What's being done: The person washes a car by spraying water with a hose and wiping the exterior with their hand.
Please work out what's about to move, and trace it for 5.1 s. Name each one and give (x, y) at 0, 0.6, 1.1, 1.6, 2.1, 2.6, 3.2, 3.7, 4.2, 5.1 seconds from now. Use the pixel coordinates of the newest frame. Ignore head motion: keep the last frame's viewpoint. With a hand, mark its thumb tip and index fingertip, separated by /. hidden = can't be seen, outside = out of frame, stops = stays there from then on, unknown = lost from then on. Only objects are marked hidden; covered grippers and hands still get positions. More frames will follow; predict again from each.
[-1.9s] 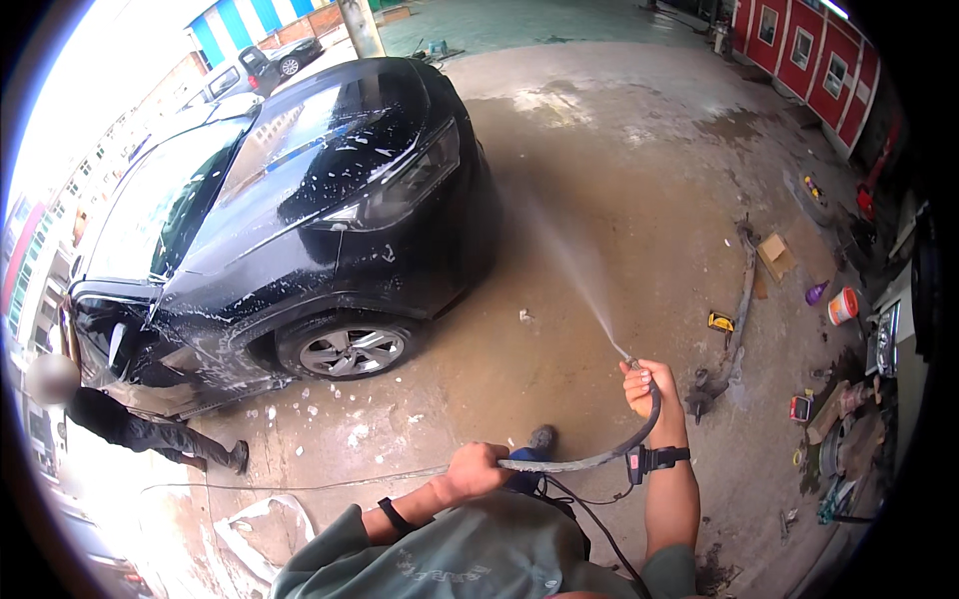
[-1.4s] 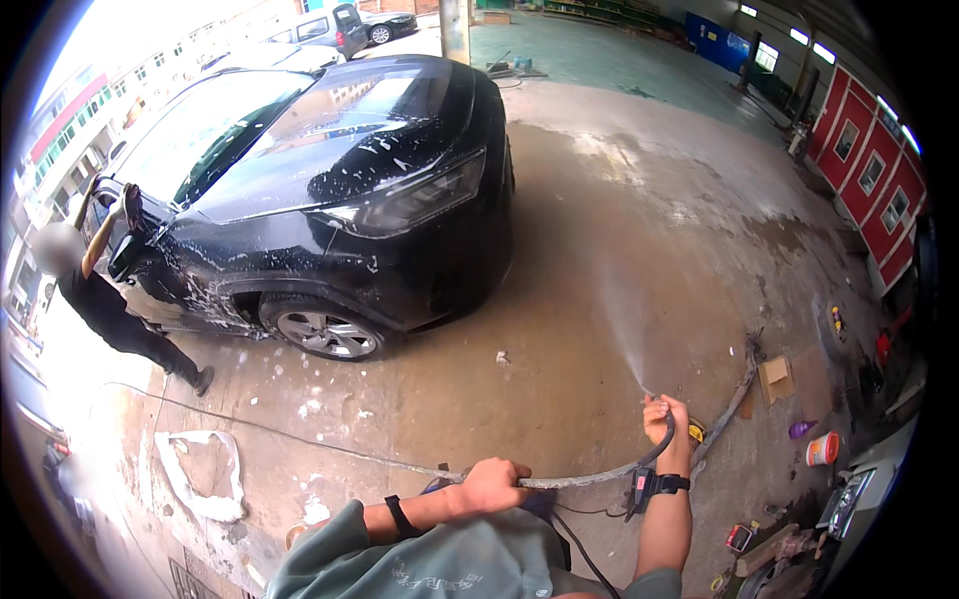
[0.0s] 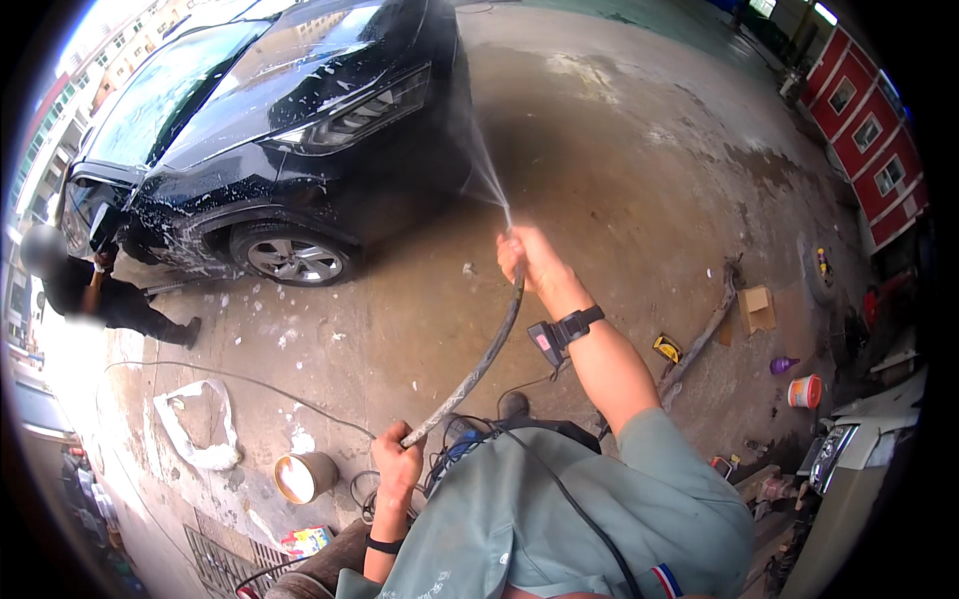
pressure washer hose with spray nozzle: (505, 329) (502, 331) (543, 349) (569, 315) (556, 258) (511, 214) (419, 117) (384, 91) (363, 127) (371, 304)
left hand: (418, 434)/(411, 443) (413, 435)/(401, 450) (443, 442)/(431, 448) (452, 430)/(440, 434) (470, 419)/(452, 425) (417, 363)/(408, 374) (363, 229)/(362, 245) (342, 169)/(343, 188) (359, 253)/(356, 274) (345, 431)/(355, 447)
right hand: (509, 231)/(506, 238) (515, 252)/(513, 257) (540, 252)/(541, 266) (538, 192)/(542, 210) (496, 127)/(495, 142) (480, 91)/(479, 105) (362, 78)/(364, 86) (355, 52)/(351, 60) (311, 69)/(311, 72) (367, 234)/(368, 236)

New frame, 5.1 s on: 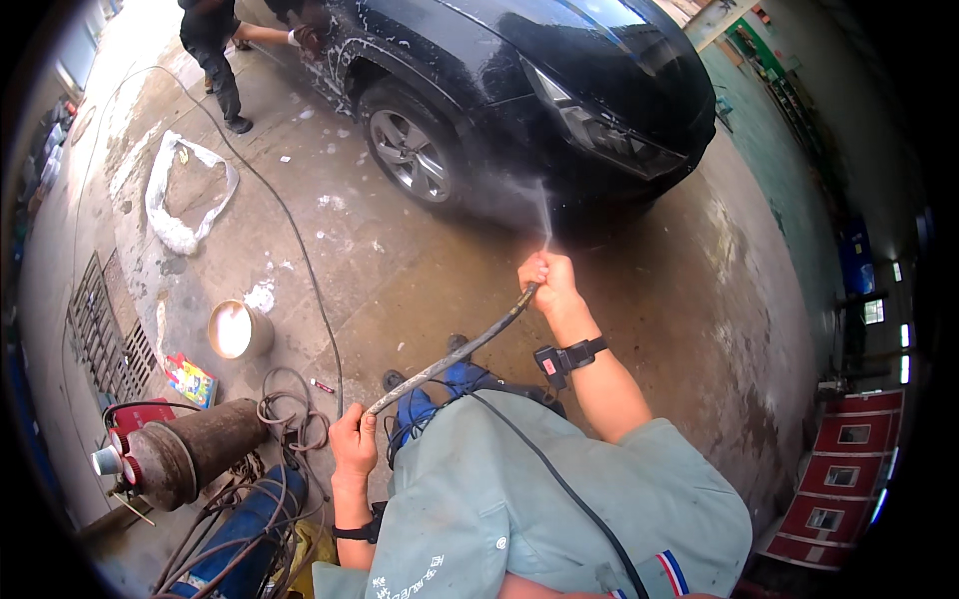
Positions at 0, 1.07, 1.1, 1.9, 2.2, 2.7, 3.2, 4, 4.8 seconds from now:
pressure washer hose with spray nozzle: (499, 325) (489, 324) (489, 325) (445, 318) (449, 313) (454, 337) (471, 292) (391, 153) (313, 92)
left hand: (375, 411)/(366, 423) (361, 418)/(353, 431) (362, 418)/(354, 431) (343, 423)/(335, 433) (338, 423)/(332, 435) (336, 429)/(330, 439) (336, 408)/(334, 421) (258, 305)/(266, 335) (216, 279)/(223, 287)
right hand: (537, 250)/(540, 255) (536, 204)/(534, 218) (536, 204)/(534, 217) (513, 219)/(514, 231) (525, 234)/(524, 245) (495, 242)/(497, 251) (576, 192)/(567, 202) (492, 108)/(478, 114) (370, 29)/(358, 39)

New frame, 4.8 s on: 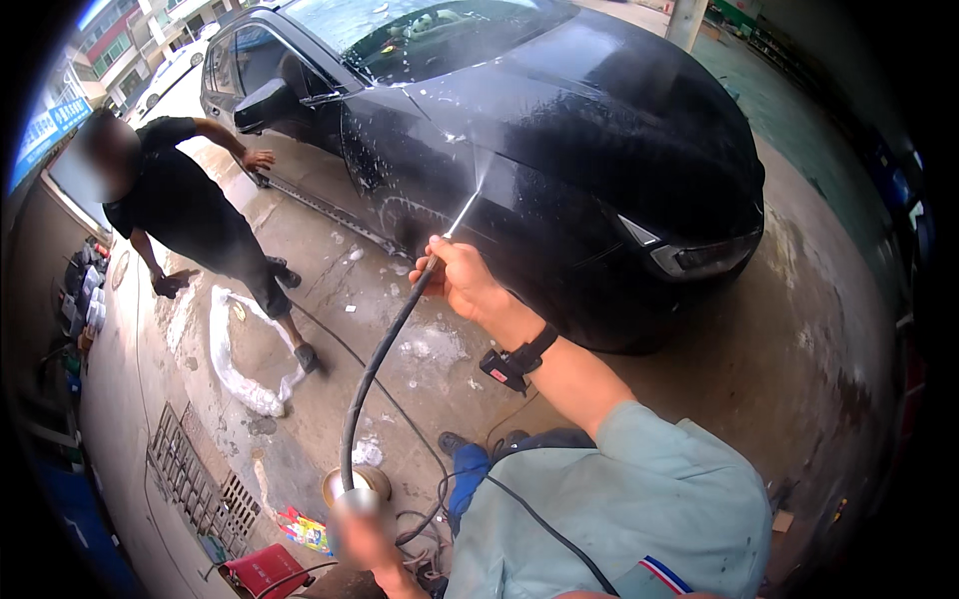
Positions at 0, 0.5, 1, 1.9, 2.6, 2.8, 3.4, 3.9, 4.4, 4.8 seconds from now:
pressure washer hose with spray nozzle: (397, 323) (356, 294) (379, 259) (443, 168) (505, 108) (525, 99) (557, 115) (542, 110) (498, 112) (432, 142)
left hand: (358, 511)/(365, 513) (320, 468)/(321, 470) (342, 448)/(335, 442) (395, 378)/(391, 358) (424, 313)/(426, 288) (454, 276)/(440, 293) (484, 247)/(470, 277) (476, 250)/(460, 278) (445, 271)/(429, 303) (410, 323)/(403, 348)
right hand: (437, 236)/(427, 253) (418, 201)/(409, 212) (416, 143)/(410, 151) (435, 59)/(438, 61) (506, 8)/(506, 12) (527, 9)/(524, 14) (579, 40)/(575, 43) (560, 37)/(554, 40) (488, 23)/(489, 26) (403, 47)/(404, 52)

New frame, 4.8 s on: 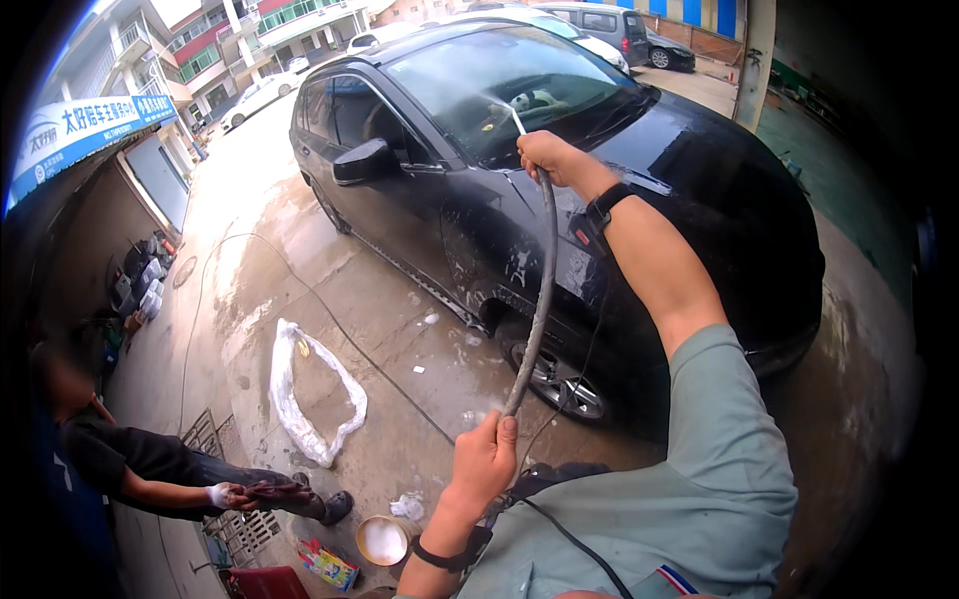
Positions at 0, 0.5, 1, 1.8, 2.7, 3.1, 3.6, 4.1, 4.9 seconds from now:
pressure washer hose with spray nozzle: (550, 255) (534, 287) (551, 298) (502, 417) (488, 479) (500, 521) (556, 582) (536, 596) outside
left hand: (515, 418)/(502, 436) (488, 432)/(479, 451) (485, 433)/(473, 451) (418, 517)/(418, 534) (402, 560)/(406, 575) (410, 588)/outside outside outside outside
right hand: (520, 145)/(521, 151) (527, 191)/(524, 197) (564, 196)/(562, 200) (532, 325)/(525, 337) (521, 398)/(516, 412) (527, 448)/(524, 455) (615, 525)/(608, 532) (614, 538)/(602, 547) (616, 575)/(612, 583)

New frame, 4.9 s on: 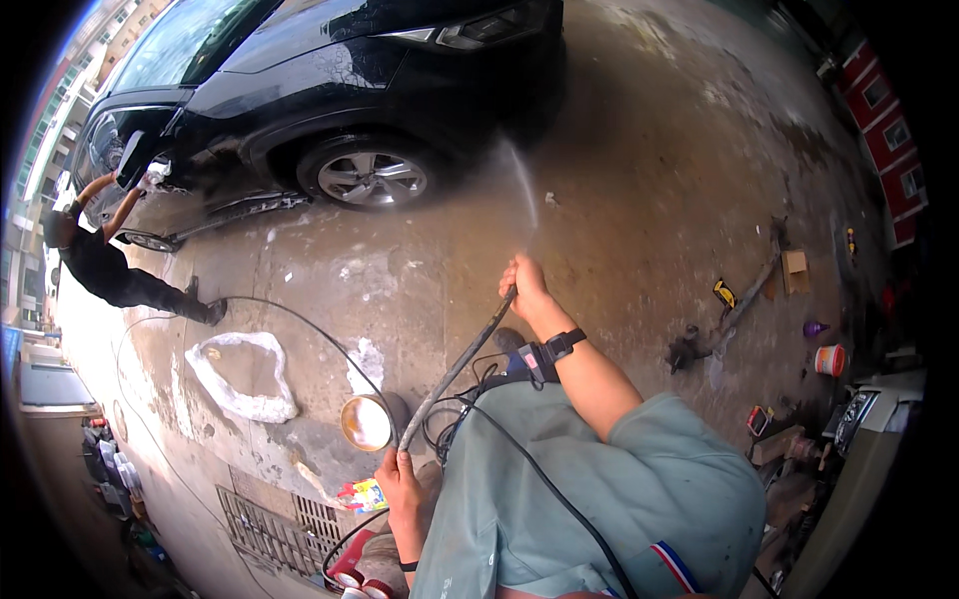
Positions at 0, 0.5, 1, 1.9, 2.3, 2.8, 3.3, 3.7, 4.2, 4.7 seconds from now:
pressure washer hose with spray nozzle: (477, 341) (505, 328) (542, 313) (615, 266) (591, 276) (546, 283) (533, 275) (532, 276) (524, 280) (531, 285)
left hand: (403, 448)/(403, 463) (422, 428)/(418, 449) (433, 418)/(426, 437) (511, 399)/(494, 411) (504, 400)/(491, 412) (479, 406)/(473, 418) (472, 403)/(469, 415) (465, 404)/(463, 414) (457, 409)/(457, 420) (455, 417)/(453, 427)
right hand: (514, 256)/(516, 265) (552, 236)/(552, 248) (590, 207)/(584, 220) (648, 142)/(650, 153) (627, 166)/(628, 174) (575, 169)/(578, 177) (574, 165)/(573, 173) (565, 163)/(566, 173) (554, 166)/(554, 174) (515, 167)/(518, 177)

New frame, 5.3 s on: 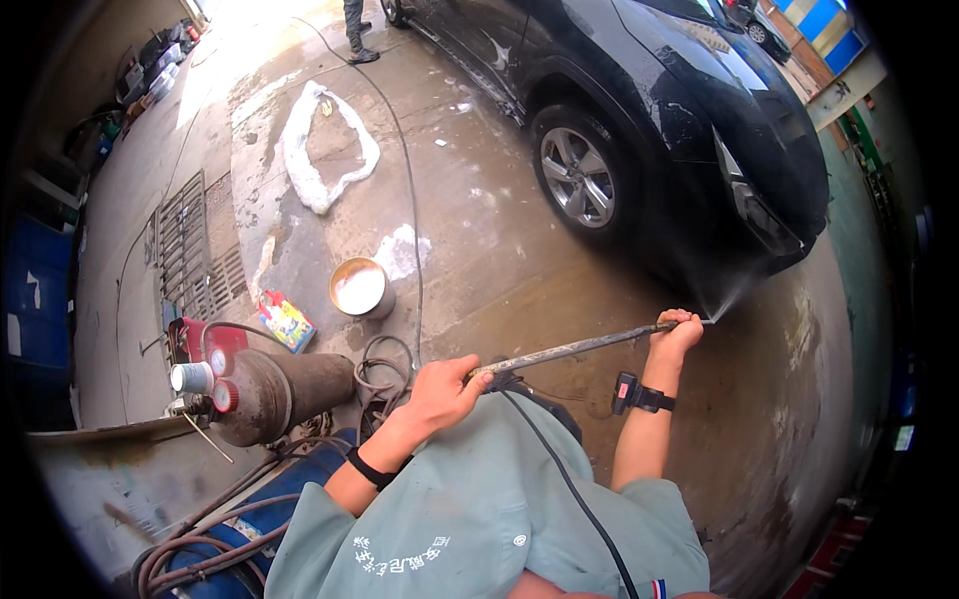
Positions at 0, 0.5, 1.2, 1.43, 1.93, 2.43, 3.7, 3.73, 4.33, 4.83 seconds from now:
pressure washer hose with spray nozzle: (611, 338) (635, 302) (625, 303) (610, 288) (594, 232) (544, 182) (336, 140) (334, 140) (267, 114) (234, 95)
left hand: (490, 375)/(468, 379) (504, 336)/(494, 306) (381, 426)/(375, 437) (360, 365)/(360, 377) (345, 323)/(347, 336) (336, 311)/(343, 322) (208, 248)/(210, 254) (208, 246)/(209, 253) (193, 188)/(193, 194) (212, 134)/(212, 137)
right hand: (692, 310)/(690, 314) (721, 301)/(724, 302) (684, 267)/(685, 268) (660, 250)/(661, 249) (622, 201)/(621, 200) (568, 158)/(570, 157) (371, 112)/(374, 114) (369, 111)/(373, 113) (304, 78)/(295, 82) (266, 51)/(259, 61)

